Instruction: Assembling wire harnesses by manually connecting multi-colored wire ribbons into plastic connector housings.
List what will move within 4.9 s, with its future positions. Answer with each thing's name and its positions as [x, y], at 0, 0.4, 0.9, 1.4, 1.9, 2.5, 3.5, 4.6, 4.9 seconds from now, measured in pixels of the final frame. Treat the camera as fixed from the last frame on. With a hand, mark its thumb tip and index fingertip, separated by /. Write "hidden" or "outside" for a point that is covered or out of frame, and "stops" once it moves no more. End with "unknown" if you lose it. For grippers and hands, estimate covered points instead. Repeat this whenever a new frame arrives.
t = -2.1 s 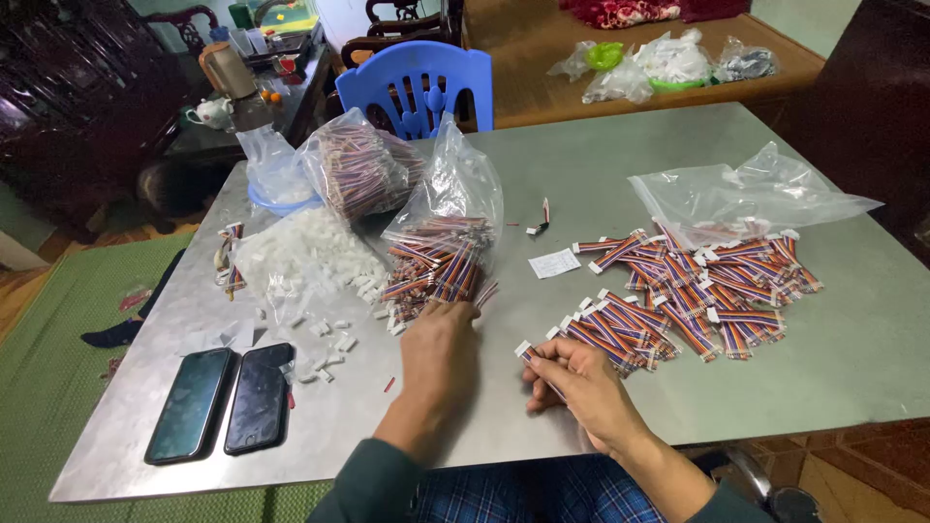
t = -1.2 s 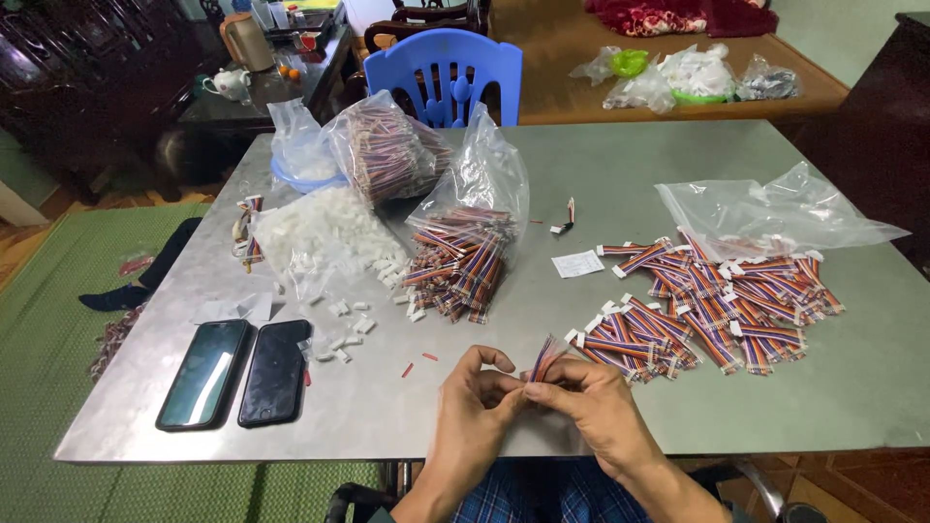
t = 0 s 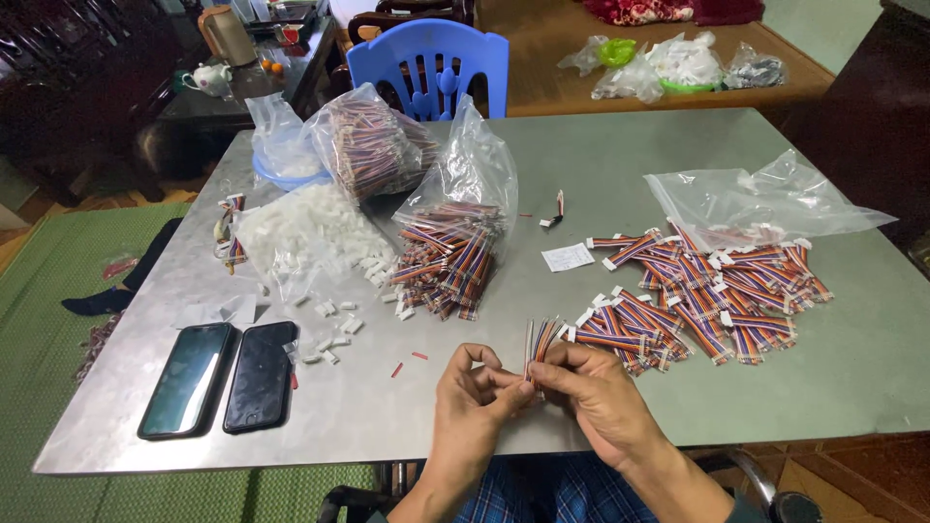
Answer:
multi-colored wire ribbon: [539, 353] [541, 356] [544, 371] [534, 407] [540, 417] [533, 380] [530, 371] [544, 379] [542, 380]
white plastic connector housing: [405, 314] [405, 314] [405, 314] [405, 314] [405, 314] [405, 314] hidden [511, 367] [514, 372]
left hand: [531, 384]/[497, 371] [539, 390]/[504, 369] [544, 405]/[516, 379] [524, 372]/[521, 380] [531, 379]/[523, 383] [515, 363]/[510, 376] [408, 319]/[404, 320] [507, 365]/[515, 357] [510, 367]/[519, 358]
right hand: [532, 369]/[542, 378] [528, 371]/[545, 383] [534, 364]/[551, 377] [514, 391]/[534, 407] [521, 399]/[543, 410] [520, 384]/[528, 397] [523, 369]/[523, 380] [527, 374]/[524, 383] [530, 374]/[528, 388]

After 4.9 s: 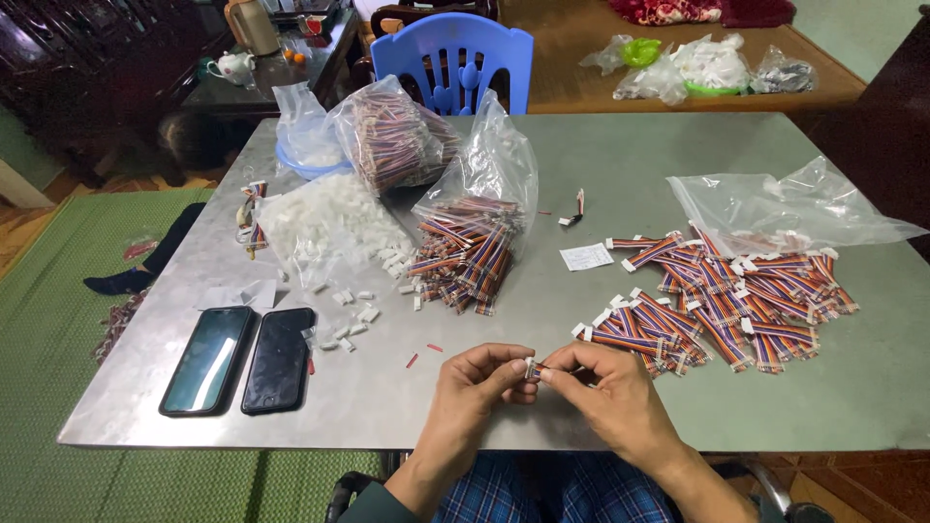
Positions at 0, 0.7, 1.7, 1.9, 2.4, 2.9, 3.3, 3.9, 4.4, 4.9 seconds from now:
left hand: [525, 364]/[534, 356] [527, 363]/[528, 362] [524, 367]/[531, 362] [525, 367]/[532, 361] [529, 372]/[537, 368] [532, 376]/[538, 371] [533, 376]/[533, 374] [533, 375]/[534, 372] [532, 374]/[530, 373] [528, 373]/[534, 365]

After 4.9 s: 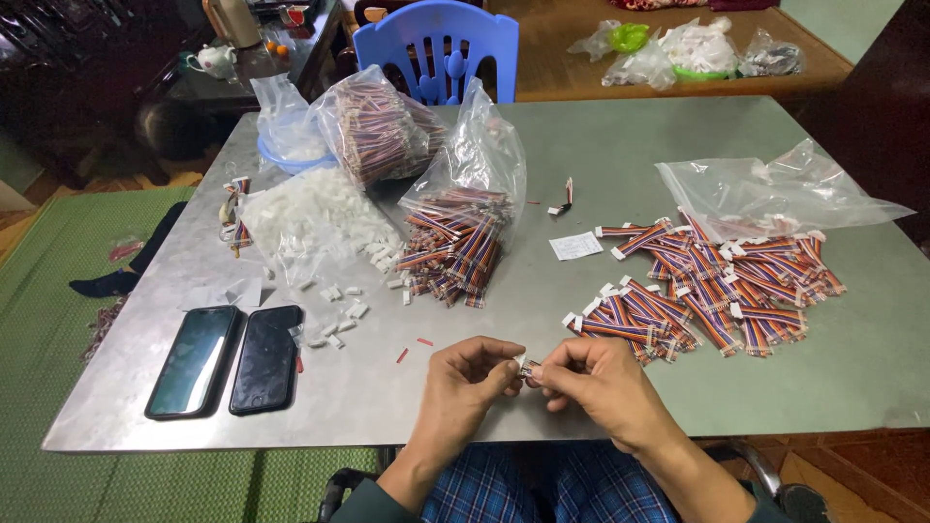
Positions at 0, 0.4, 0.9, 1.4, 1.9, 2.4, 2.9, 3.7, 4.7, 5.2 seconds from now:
multi-colored wire ribbon: [539, 376] [543, 371] [543, 369] [559, 366] [539, 344] [539, 349] [533, 346] [543, 345] [543, 402] [551, 412]
white plastic connector housing: [520, 363] [521, 365] [521, 363] [508, 357] [496, 351] [496, 351] [496, 351] [496, 351] hidden hidden
left hand: [518, 364]/[524, 355] [519, 363]/[526, 356] [518, 360]/[523, 356] [493, 358]/[506, 349] [547, 379]/[542, 387] [542, 377]/[537, 388] [538, 367]/[536, 390] [545, 375]/[535, 393] [531, 361]/[529, 369] [532, 364]/[528, 372]
right hand: [530, 371]/[539, 385] [533, 367]/[543, 385] [532, 367]/[542, 381] [541, 348]/[533, 341] [537, 358]/[523, 361] [540, 345]/[540, 367] [536, 361]/[542, 377] [535, 364]/[539, 372] [526, 383]/[540, 397] [526, 388]/[551, 404]

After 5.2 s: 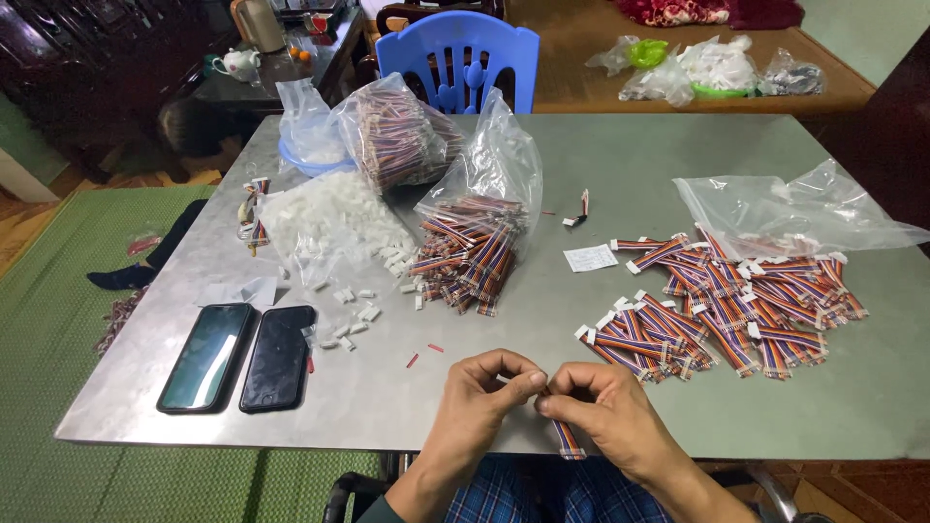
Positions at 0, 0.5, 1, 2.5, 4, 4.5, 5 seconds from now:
multi-colored wire ribbon: [562, 427] [547, 377] [551, 381] [571, 400] [581, 411] [551, 380] [554, 378]
left hand: [544, 377]/[540, 385] [533, 366]/[531, 377] [524, 355]/[533, 379] [535, 365]/[542, 374] [544, 372]/[544, 386] [533, 362]/[534, 374] [534, 362]/[533, 378]
right hand: [537, 402]/[562, 418] [536, 380]/[530, 391] [543, 381]/[546, 396] [548, 371]/[549, 382] [547, 391]/[556, 400] [541, 383]/[536, 389] [543, 382]/[543, 392]

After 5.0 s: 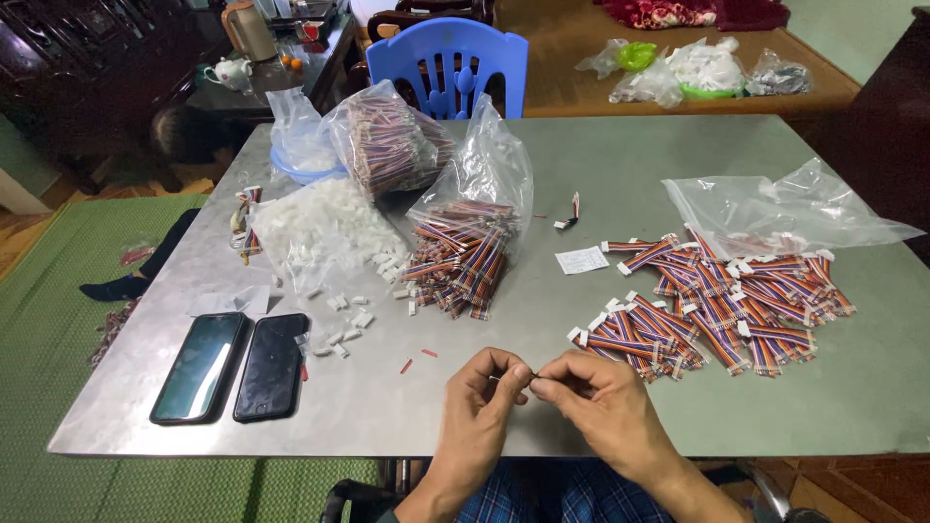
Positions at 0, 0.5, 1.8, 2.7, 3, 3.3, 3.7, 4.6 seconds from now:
multi-colored wire ribbon: [546, 381] [543, 383] [570, 359] [558, 377] [560, 379] [561, 379] [556, 383] [552, 390]
white plastic connector housing: hidden hidden hidden [527, 365] [528, 367] [529, 370] [536, 376] [538, 385]
left hand: [526, 365]/[525, 381] [526, 366]/[526, 385] [503, 368]/[500, 370] [521, 358]/[532, 350] [522, 359]/[532, 354] [524, 363]/[536, 357] [527, 372]/[541, 363] [528, 382]/[542, 371]
right hand: [536, 385]/[536, 395] [534, 384]/[531, 390] [560, 357]/[559, 368] [538, 376]/[529, 381] [540, 377]/[533, 381] [542, 377]/[540, 390] [550, 379]/[553, 396] [546, 386]/[551, 400]

